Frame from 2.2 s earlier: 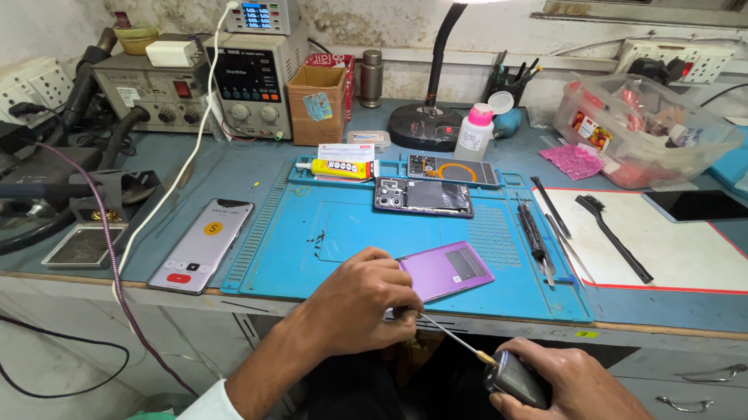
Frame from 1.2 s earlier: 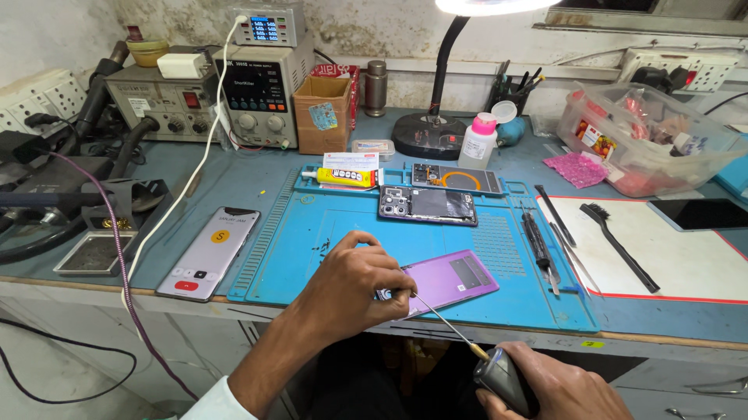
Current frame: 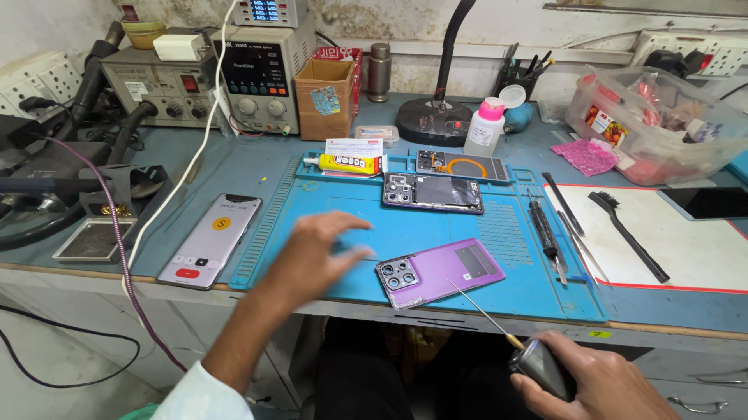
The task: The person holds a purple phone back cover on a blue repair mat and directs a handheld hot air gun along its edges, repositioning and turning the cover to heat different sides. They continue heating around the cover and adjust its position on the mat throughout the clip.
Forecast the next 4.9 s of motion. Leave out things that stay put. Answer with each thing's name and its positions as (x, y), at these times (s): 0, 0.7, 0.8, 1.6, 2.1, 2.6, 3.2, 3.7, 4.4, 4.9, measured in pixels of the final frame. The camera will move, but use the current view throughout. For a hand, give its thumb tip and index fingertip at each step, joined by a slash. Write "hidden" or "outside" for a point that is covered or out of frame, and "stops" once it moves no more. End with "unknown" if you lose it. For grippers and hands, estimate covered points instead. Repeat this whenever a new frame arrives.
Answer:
purple phone back cover: (441, 273) (457, 279) stops
dark handheld tool with thin metal rod: (541, 369) (599, 386) (606, 387) (621, 388) (609, 391) (611, 390) (608, 388) (606, 377) (594, 380) (586, 381)
left hand: (370, 260)/(367, 226) (405, 317)/(423, 242) stops
right hand: (524, 385)/(539, 355) (579, 400)/(590, 363) (586, 403)/(592, 363) (610, 405)/(613, 377) (596, 411)/(599, 373) (598, 409)/(603, 374) (592, 406)/(599, 372) (594, 398)/(594, 356) (582, 400)/(585, 360) (576, 401)/(583, 373)

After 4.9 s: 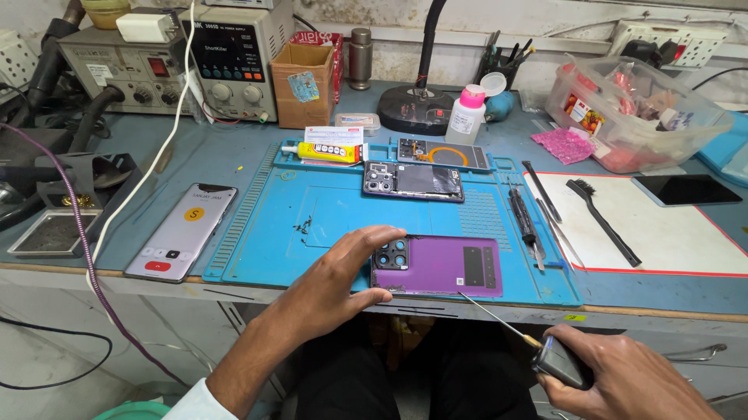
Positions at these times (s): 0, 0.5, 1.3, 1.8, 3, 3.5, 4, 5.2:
dark handheld tool with thin metal rod: (562, 363) (570, 347) (564, 342) (553, 344) (536, 346) (528, 347) (516, 350) (525, 378)
right hand: (553, 383)/(560, 356) (561, 369)/(562, 336) (556, 370)/(560, 339) (542, 369)/(543, 334) (522, 371)/(519, 329) (515, 370)/(512, 335) (506, 371)/(507, 339) (513, 407)/(503, 354)

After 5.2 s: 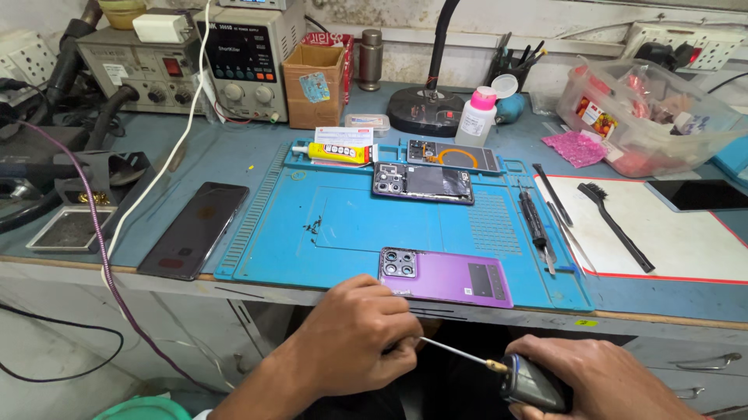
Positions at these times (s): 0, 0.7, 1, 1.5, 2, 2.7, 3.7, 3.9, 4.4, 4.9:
dark handheld tool with thin metal rod: (533, 383) (514, 388) (556, 388) (561, 384) (595, 378) (595, 370) (547, 400) (585, 380) (580, 394) (571, 395)
left hand: (408, 351)/(409, 344) (388, 337)/(389, 331) (313, 252)/(310, 248) (338, 239)/(336, 215) (402, 310)/(413, 236) (404, 311)/(413, 234) (407, 304)/(403, 236) (410, 309)/(405, 238) (428, 334)/(410, 261) (430, 334)/(408, 268)
right hand: (521, 413)/(511, 358) (541, 392)/(513, 356) (559, 404)/(544, 359) (544, 404)/(543, 358) (575, 397)/(574, 351) (583, 390)/(581, 345) (553, 406)/(531, 363) (571, 402)/(577, 366) (562, 407)/(575, 373) (557, 409)/(567, 377)

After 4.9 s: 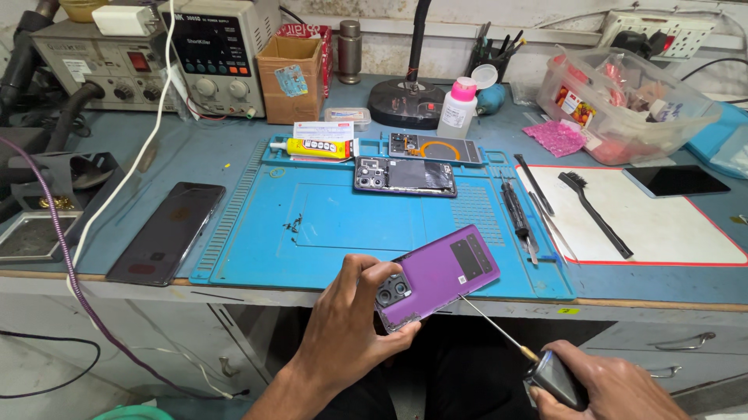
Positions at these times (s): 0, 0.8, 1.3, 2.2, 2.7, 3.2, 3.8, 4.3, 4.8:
dark handheld tool with thin metal rod: (556, 380) (558, 375) (569, 372) (558, 376) (549, 380) (561, 371) (558, 371) (552, 372) (548, 372)

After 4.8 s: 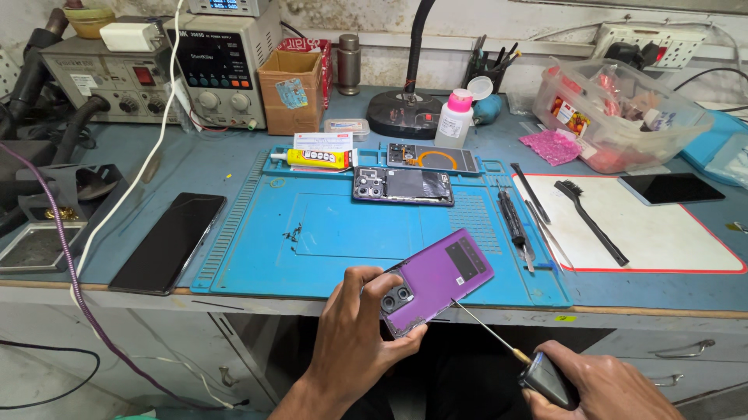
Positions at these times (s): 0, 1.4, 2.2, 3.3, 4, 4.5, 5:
dark handheld tool with thin metal rod: (548, 380) (530, 383) (529, 377) (539, 370) (559, 369) stops
left hand: (424, 330)/(394, 277) (423, 329)/(396, 274) (420, 343)/(425, 332) (318, 250)/(311, 246) (393, 305)/(392, 231) (404, 315)/(409, 236) (408, 314)/(401, 242)
right hand: (535, 395)/(547, 370) (533, 389)/(528, 358) (522, 391)/(517, 347) (523, 391)/(529, 351) (544, 388)/(548, 345) (552, 385)/(557, 350) (551, 387)/(555, 356)

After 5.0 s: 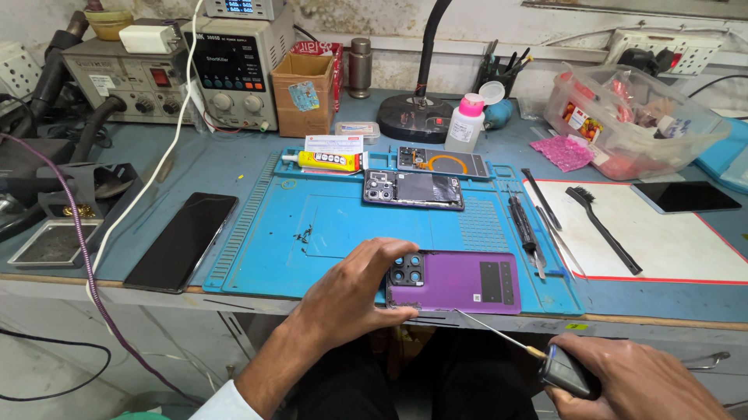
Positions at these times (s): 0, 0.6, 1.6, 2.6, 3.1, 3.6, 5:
dark handheld tool with thin metal rod: (568, 372) (555, 374) (508, 399) (547, 364) (543, 367) (535, 369) (539, 375)
left hand: (416, 318)/(410, 246) (417, 316)/(407, 250) (416, 309)/(400, 245) (417, 313)/(412, 243) (418, 313)/(412, 242) (418, 314)/(412, 241) (417, 320)/(418, 311)
right hand: (560, 396)/(563, 365) (544, 395)/(547, 365) (513, 403)/(505, 368) (541, 385)/(545, 355) (534, 387)/(542, 357) (529, 393)/(532, 363) (529, 400)/(522, 351)

